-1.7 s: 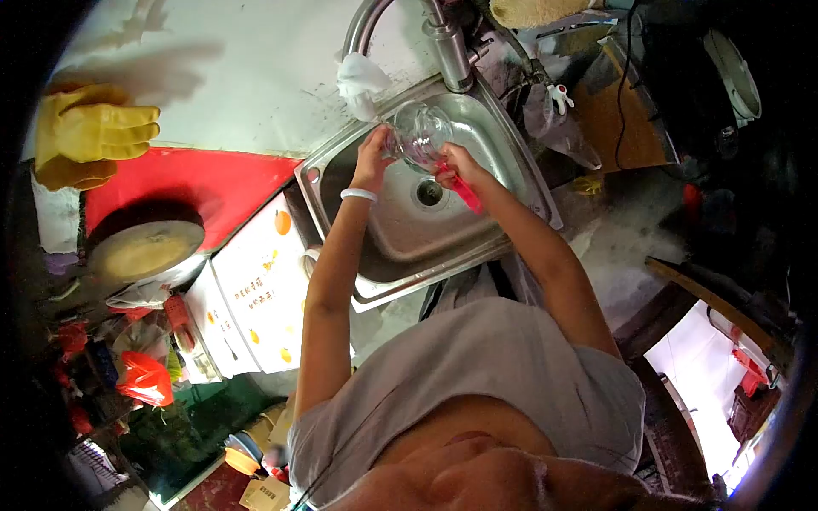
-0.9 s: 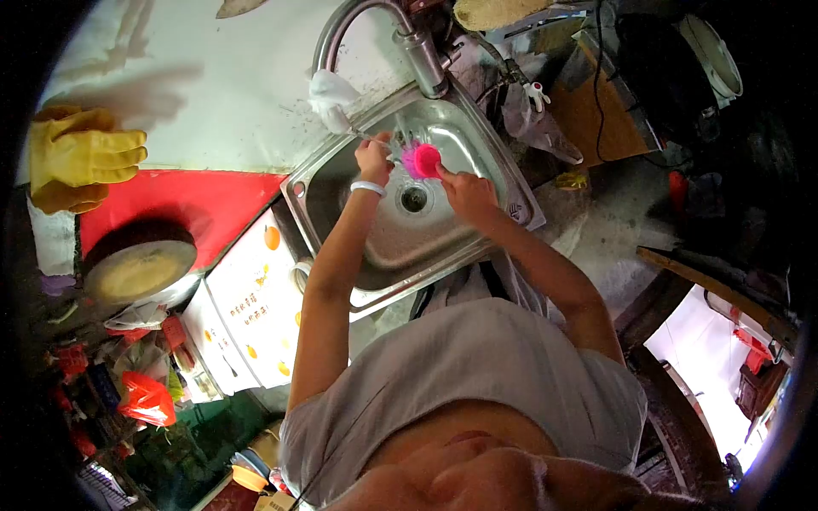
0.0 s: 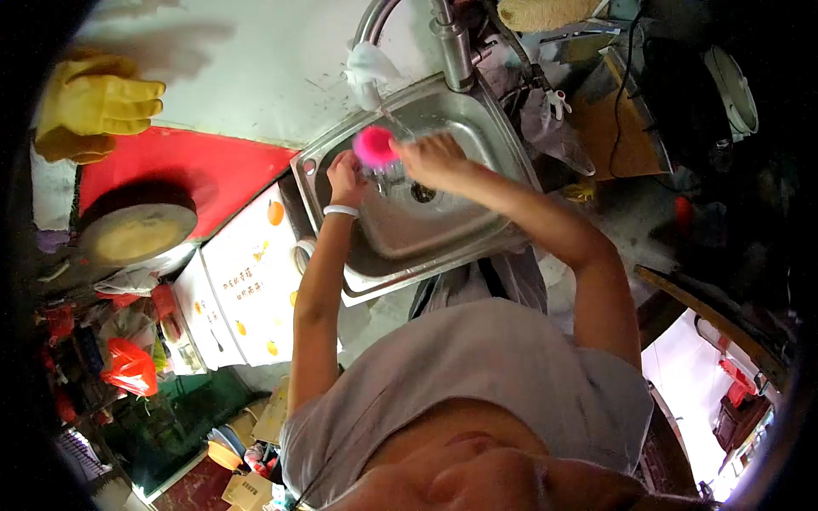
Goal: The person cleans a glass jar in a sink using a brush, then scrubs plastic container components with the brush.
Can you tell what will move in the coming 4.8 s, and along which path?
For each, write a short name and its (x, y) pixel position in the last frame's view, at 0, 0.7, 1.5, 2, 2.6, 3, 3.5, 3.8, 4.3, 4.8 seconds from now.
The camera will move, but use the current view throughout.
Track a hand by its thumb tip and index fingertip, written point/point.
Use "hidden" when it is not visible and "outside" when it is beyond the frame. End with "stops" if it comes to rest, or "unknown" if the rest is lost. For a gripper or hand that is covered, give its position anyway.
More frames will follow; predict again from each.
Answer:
clear glass jar: (378, 167) (353, 188) (440, 132) (440, 127) (427, 132) (411, 151) (406, 124) (405, 133) (401, 138) (409, 148)
pink dish brush: (412, 153) (406, 144) (455, 167) (442, 172) (436, 178) (442, 176) (436, 154) (444, 136) stops
left hand: (355, 150)/(359, 147) (342, 185)/(353, 178) (407, 125)/(411, 126) (427, 124)/(432, 113) (435, 156)/(424, 123) (403, 109)/(420, 117) (384, 138)/(417, 134) (369, 157)/(371, 152) (437, 178)/(432, 150) (450, 170)/(438, 151)
right hand: (404, 151)/(401, 143) (373, 149)/(385, 142) (447, 140)/(435, 146) (443, 142)/(422, 141) (432, 138)/(414, 141) (426, 152)/(424, 163) (426, 123)/(420, 126) (421, 125)/(438, 116) (411, 131)/(434, 115) (411, 137)/(436, 121)

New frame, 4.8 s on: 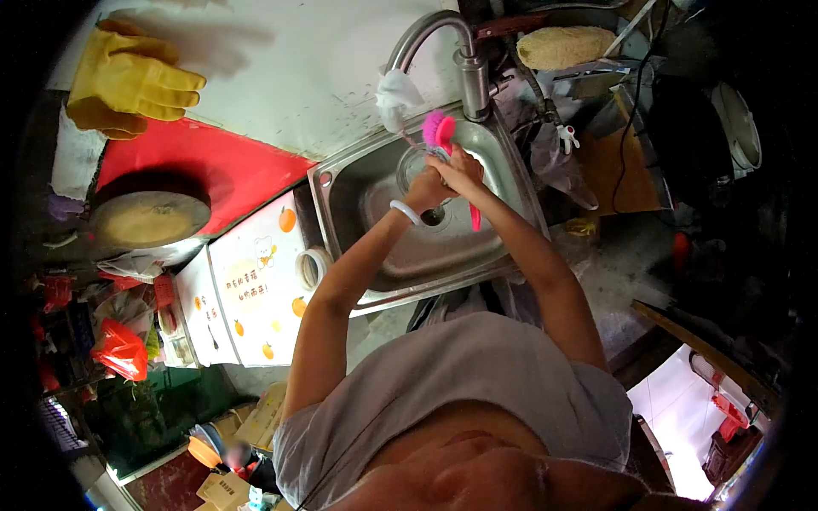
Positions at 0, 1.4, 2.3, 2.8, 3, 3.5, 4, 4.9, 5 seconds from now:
clear glass jar: (423, 171) (449, 168) (434, 163) (443, 172) (439, 169) (445, 166) (393, 193) (406, 185) (411, 179)
pink dish brush: (461, 167) (474, 191) (448, 191) (462, 194) (462, 189) (455, 199) (438, 167) (446, 185) (448, 184)
left hand: (460, 196)/(450, 177) (448, 208)/(456, 173) (448, 136)/(454, 148) (448, 212)/(458, 179) (447, 202)/(447, 185) (456, 184)/(442, 171) (367, 189)/(373, 192) (374, 176)/(393, 181) (382, 172)/(399, 172)
right hand: (427, 161)/(451, 148) (465, 160)/(454, 165) (451, 153)/(433, 153) (458, 160)/(440, 163) (457, 161)/(447, 163) (454, 166)/(443, 172) (408, 162)/(415, 163) (414, 158)/(417, 167) (418, 153)/(423, 162)

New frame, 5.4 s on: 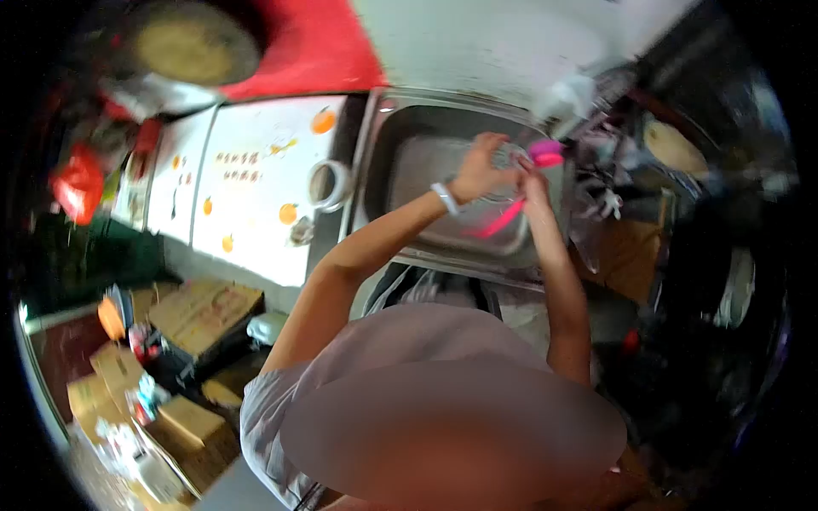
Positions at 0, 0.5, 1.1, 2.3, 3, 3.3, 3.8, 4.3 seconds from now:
clear glass jar: (504, 170) (462, 183) (493, 168) (548, 153) (554, 170) (510, 143) (537, 155) (559, 171)
pink dish brush: (524, 194) (511, 184) (530, 178) (573, 203) (545, 206) (524, 175) (540, 189) (555, 216)
left hand: (517, 168)/(503, 138) (470, 163)/(458, 152) (473, 144)/(496, 156) (515, 146)/(511, 143) (509, 159)/(527, 162) (471, 143)/(489, 148) (517, 166)/(501, 150) (533, 165)/(525, 158)
right hand: (523, 161)/(516, 157) (498, 142)/(500, 160) (511, 154)/(506, 151) (560, 183)/(558, 192) (550, 174)/(536, 182) (511, 138)/(507, 149) (535, 151)/(528, 168) (561, 181)/(548, 193)

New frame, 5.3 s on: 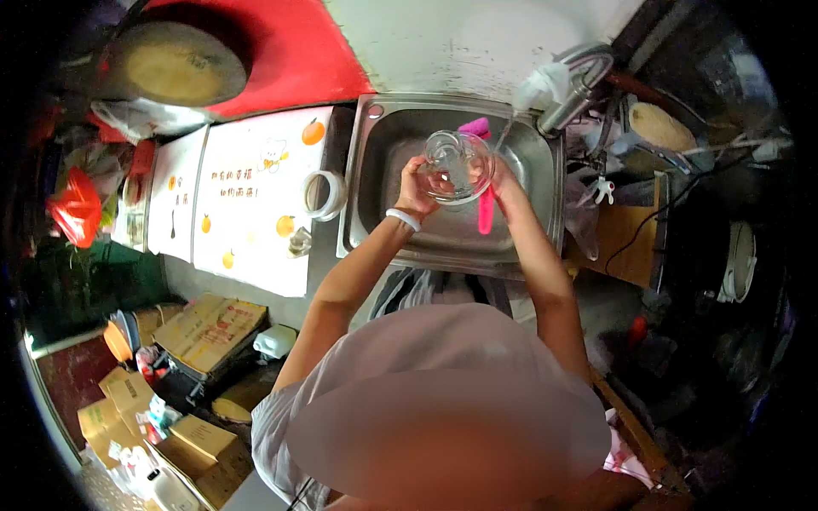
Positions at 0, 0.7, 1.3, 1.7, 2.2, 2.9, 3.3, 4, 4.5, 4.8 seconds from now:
clear glass jar: (455, 166) (340, 174) (236, 229) stops
pink dish brush: (487, 176) (510, 197) (521, 192) (514, 202) (506, 172) (508, 170) (543, 176) (548, 173) (513, 176) (526, 177)
translucent white plastic ring lid: (323, 194) (323, 194) (323, 194) (323, 194) (323, 194) (375, 148) (489, 140) (489, 151) (486, 160) (492, 165)
left hand: (425, 158)/(438, 170) (331, 209)/(313, 185) (218, 232)/(211, 238) (221, 230)/(203, 236) (219, 236)/(200, 240) (378, 172)/(374, 168) (491, 161)/(492, 153) (489, 152)/(483, 157) (472, 140)/(473, 153) (482, 139)/(482, 150)
right hand: (478, 149)/(474, 157) (486, 180)/(487, 182) (511, 171)/(505, 167) (500, 181)/(499, 183) (490, 149)/(493, 158) (488, 132)/(485, 133) (509, 154)/(518, 131) (521, 142)/(532, 124) (480, 155)/(488, 133) (491, 155)/(498, 135)

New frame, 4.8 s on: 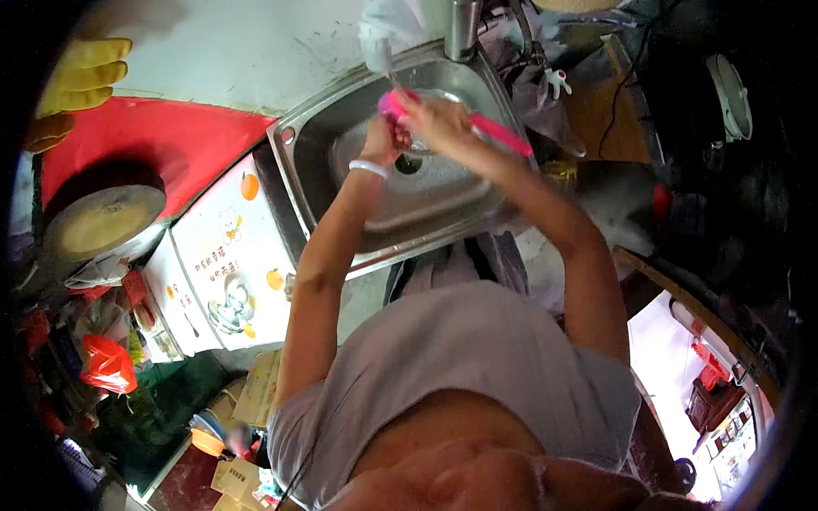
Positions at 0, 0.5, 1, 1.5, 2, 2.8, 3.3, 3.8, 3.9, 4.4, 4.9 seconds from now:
pink dish brush: (456, 119) (486, 127) (476, 118) (481, 133) (464, 138) (471, 140) (467, 157) (441, 128) (442, 125) (475, 116) (467, 113)
translucent white plastic ring lid: (419, 123) (422, 115) (422, 118) (415, 107) (396, 102) (391, 102) (419, 104) (395, 115) (395, 123) (405, 130) (417, 116)
left hand: (392, 105)/(397, 116) (388, 97)/(399, 110) (399, 93)/(407, 103) (420, 90)/(412, 85) (398, 78)/(400, 84) (375, 73)/(382, 73) (391, 81)/(403, 88) (383, 128)/(392, 125) (373, 122)/(372, 116) (391, 116)/(398, 109) (411, 112)/(416, 109)
right hand: (406, 118)/(403, 93) (444, 111)/(452, 90) (426, 116)/(418, 92) (433, 137)/(433, 124) (420, 132)/(421, 119) (422, 131)/(427, 109) (454, 107)/(451, 124) (407, 93)/(413, 104) (395, 101)/(409, 113) (430, 96)/(448, 84) (421, 116)/(433, 77)

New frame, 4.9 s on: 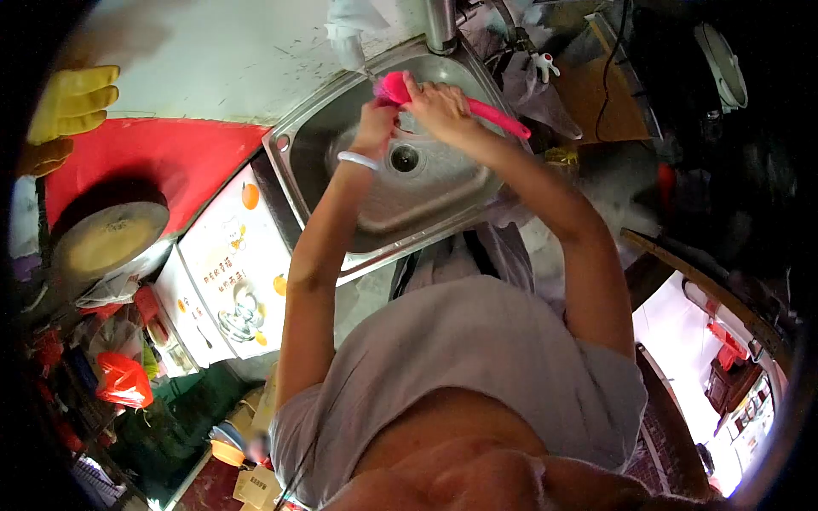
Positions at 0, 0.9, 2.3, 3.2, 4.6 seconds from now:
left hand: (398, 108)/(403, 105) (404, 97)/(406, 92) (363, 91)/(373, 93) (390, 109)/(392, 96) (384, 108)/(390, 104)
right hand: (408, 111)/(416, 72) (426, 111)/(435, 88) (408, 93)/(421, 80) (394, 97)/(399, 78) (416, 93)/(411, 65)

